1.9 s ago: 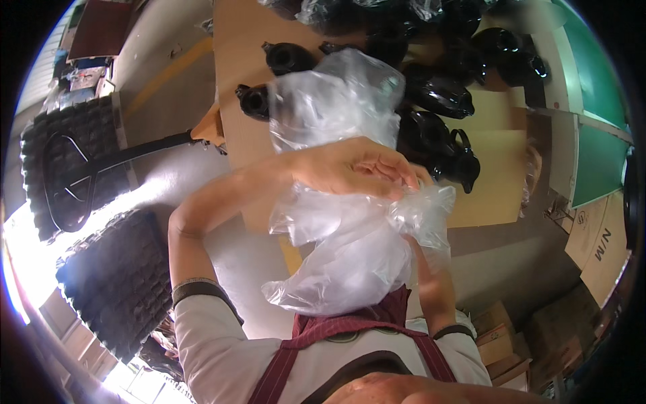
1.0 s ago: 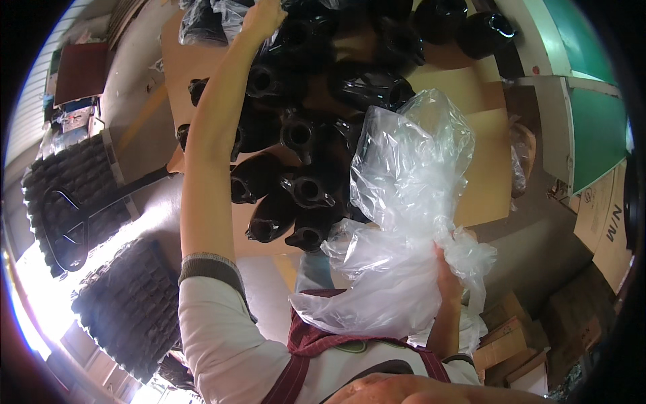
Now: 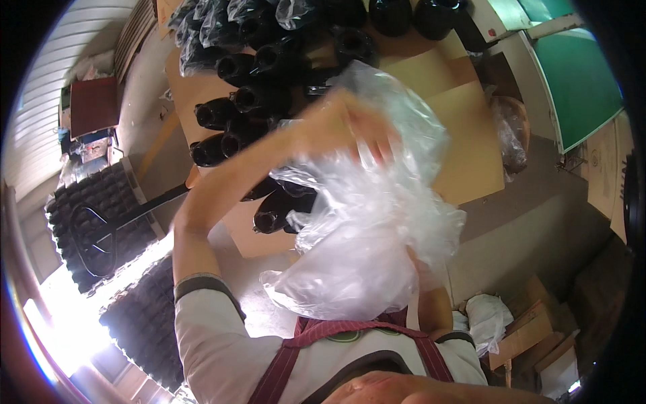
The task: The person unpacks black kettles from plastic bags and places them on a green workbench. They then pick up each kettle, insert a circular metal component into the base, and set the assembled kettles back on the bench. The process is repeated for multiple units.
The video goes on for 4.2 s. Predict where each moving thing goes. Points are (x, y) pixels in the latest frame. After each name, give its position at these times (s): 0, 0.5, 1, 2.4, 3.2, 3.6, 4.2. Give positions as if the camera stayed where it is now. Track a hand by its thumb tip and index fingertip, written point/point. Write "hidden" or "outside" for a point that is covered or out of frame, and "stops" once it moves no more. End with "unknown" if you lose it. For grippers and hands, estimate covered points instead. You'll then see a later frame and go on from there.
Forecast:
bundle of clear plastic bags: (365, 202) (441, 205) (444, 274) (481, 123) (512, 143) stops
clear plastic bag: (298, 12) (281, 15) hidden hidden hidden hidden hidden
left hand: (385, 136)/(392, 144) (262, 15)/(257, 16) (456, 281)/(461, 228) (473, 120)/(466, 108) (508, 182)/(500, 174) (442, 231)/(433, 222) (336, 198)/(286, 215)
right hand: (406, 215)/(413, 204) (469, 207)/(476, 198) (463, 253)/(466, 238) (517, 250)/(522, 244) (511, 240)/(515, 232) (529, 192)/(527, 175) (389, 133)/(337, 120)

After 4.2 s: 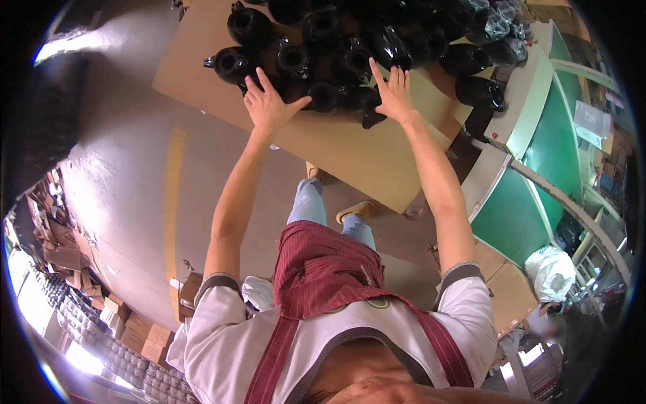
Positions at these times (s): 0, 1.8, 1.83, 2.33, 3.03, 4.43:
bunch of black kettles: (273, 69) (532, 219) stops
bunch of black kettles: (361, 83) (530, 237) (530, 234) (555, 240) stops
bunch of black kettles: hidden hidden hidden (343, 26) (343, 26) (398, 37)
bunch of black kettles: (472, 76) (472, 76) (472, 76) (472, 76) (472, 76) (456, 215)
left hand: (304, 97)/(255, 69) (518, 226)/(537, 221) (519, 227)/(539, 221) (498, 225)/(507, 213) (356, 57)/(380, 43) (398, 34)/(417, 18)
right hand: (378, 103)/(373, 59) (527, 243)/(539, 236) (526, 241)/(539, 234) (532, 257)/(539, 257) (487, 78)/(472, 58) (467, 246)/(487, 221)

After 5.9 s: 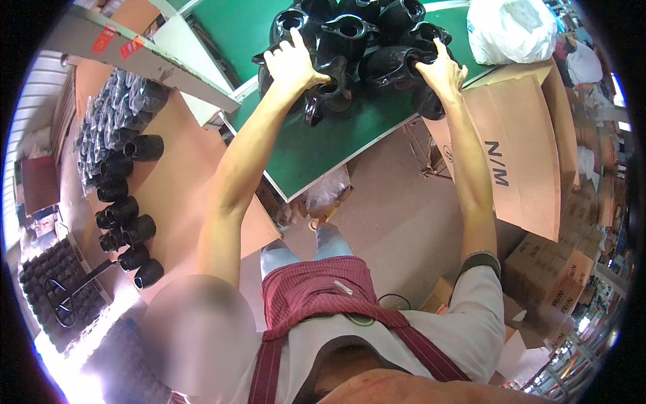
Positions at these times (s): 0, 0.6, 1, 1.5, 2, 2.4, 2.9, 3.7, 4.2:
bunch of black kettles: (303, 63) (307, 72) (309, 79) stops
bunch of black kettles: (412, 73) (410, 67) (397, 65) stops
bunch of black kettles: (141, 265) (141, 265) (141, 265) (141, 265) (148, 270) (139, 268) (142, 263) (145, 244) (170, 245)
bunch of black kettles: hidden hidden hidden (123, 176) (154, 139) (133, 229) (145, 243) (151, 225) (239, 244)
left hand: (327, 76)/(293, 28) (335, 79)/(294, 46) (289, 155)/(274, 127) (163, 267)/(155, 267) (150, 281)/(138, 278) (138, 271)/(127, 260) (136, 260)/(116, 248) (148, 253)/(136, 242) (151, 256)/(154, 236)
right hand: (418, 63)/(437, 40) (414, 72)/(445, 44) (424, 64)/(445, 53) (175, 172)/(172, 165) (163, 115)/(161, 104) (138, 211)/(133, 223) (144, 218)/(129, 226) (164, 221)/(147, 213) (277, 251)/(250, 223)

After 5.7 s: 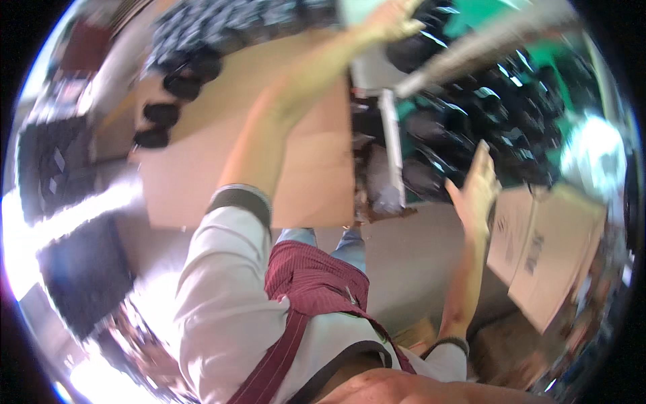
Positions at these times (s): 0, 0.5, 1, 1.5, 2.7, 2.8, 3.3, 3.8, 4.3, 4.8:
bunch of black kettles: (419, 38) (398, 30) (398, 30) (398, 30) hidden hidden hidden hidden hidden hidden
pair of black kettles: (156, 125) (156, 125) (158, 141) (165, 154) (601, 244) (622, 198) (543, 22) (510, 34) (530, 40) (530, 40)
black kettle: (205, 64) (205, 64) (207, 77) (214, 127) (566, 280) (590, 257) (560, 90) (551, 78) stops
silver glass flask liner: hidden hidden hidden hidden hidden hidden hidden (577, 253) (571, 254) (544, 256)
left hand: (407, 24)/outside (194, 162)/(185, 158) (148, 126)/(132, 145) (164, 161)/(155, 154) (587, 271)/(616, 247) unknown
right hand: (448, 178)/(483, 139) (265, 151)/(263, 126) (166, 87)/(179, 68) (209, 142)/(204, 141) (544, 310)/(555, 306) (572, 287)/(581, 279) (570, 132)/(567, 122) (549, 120)/(551, 103) (572, 243)/(569, 246) (541, 254)/(541, 256)

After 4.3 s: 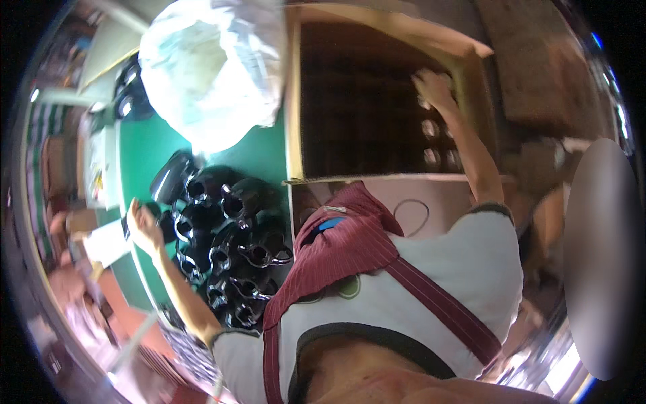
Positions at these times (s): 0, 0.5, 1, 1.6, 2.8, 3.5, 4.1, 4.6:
black kettle: (174, 177) (174, 177) (174, 177) (174, 177) (174, 177) (175, 172) (165, 202) (186, 185)
silver glass flask liner: (425, 99) (426, 105) (430, 85) (321, 119) (192, 185) (196, 156) (189, 161) (202, 166)
white sealing ring: hidden hidden hidden (242, 97) (173, 196) (194, 150) hidden hidden
white sealing ring: hidden hidden hidden hidden (204, 246) (190, 258) (178, 267) (188, 270)
left hand: (144, 207)/(136, 197) (207, 77)/(201, 73) (204, 59)/(195, 56) (241, 91)/(242, 78) (182, 222)/(171, 193) (186, 152)/(181, 145) (181, 246)/(129, 224) (198, 250)/(128, 209)
right hand: (410, 79)/(415, 79) (423, 105)/(427, 101) (439, 99)/(452, 90) (352, 125)/(344, 102) (256, 155)/(239, 127) (231, 117)/(226, 121) (223, 150)/(202, 151) (250, 164)/(228, 144)

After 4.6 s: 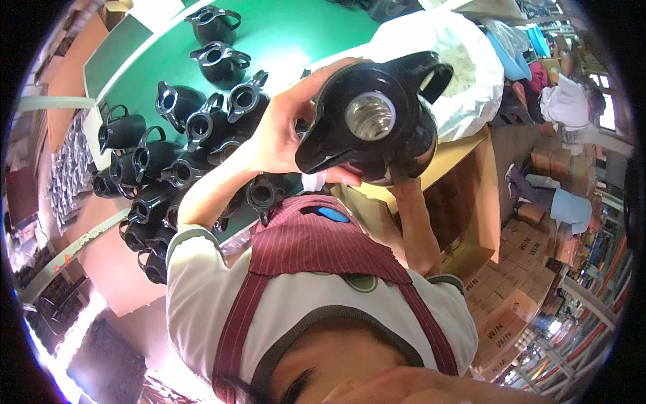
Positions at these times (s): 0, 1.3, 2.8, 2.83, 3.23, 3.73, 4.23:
black kettle: (371, 119) (360, 9) hidden hidden hidden hidden hidden
silver glass flask liner: hidden hidden (417, 255) (422, 258) (475, 228) (423, 177) (365, 124)
white sealing ring: (314, 180) (237, 121) (355, 274) (357, 276) (424, 195) (386, 156) (323, 111)
left hand: (347, 183)/(360, 64) (256, 103)/(258, 94) (361, 275)/(367, 268) (359, 275)/(365, 269) (420, 190)/(432, 182) (378, 141)/(381, 126) (303, 98)/(302, 89)
right hand: (371, 154)/(380, 124) (355, 6)/(362, 8) (409, 252)/(425, 244) (412, 250)/(428, 242) (466, 239)/(473, 220) (429, 193)/(427, 150) (395, 138)/(377, 116)

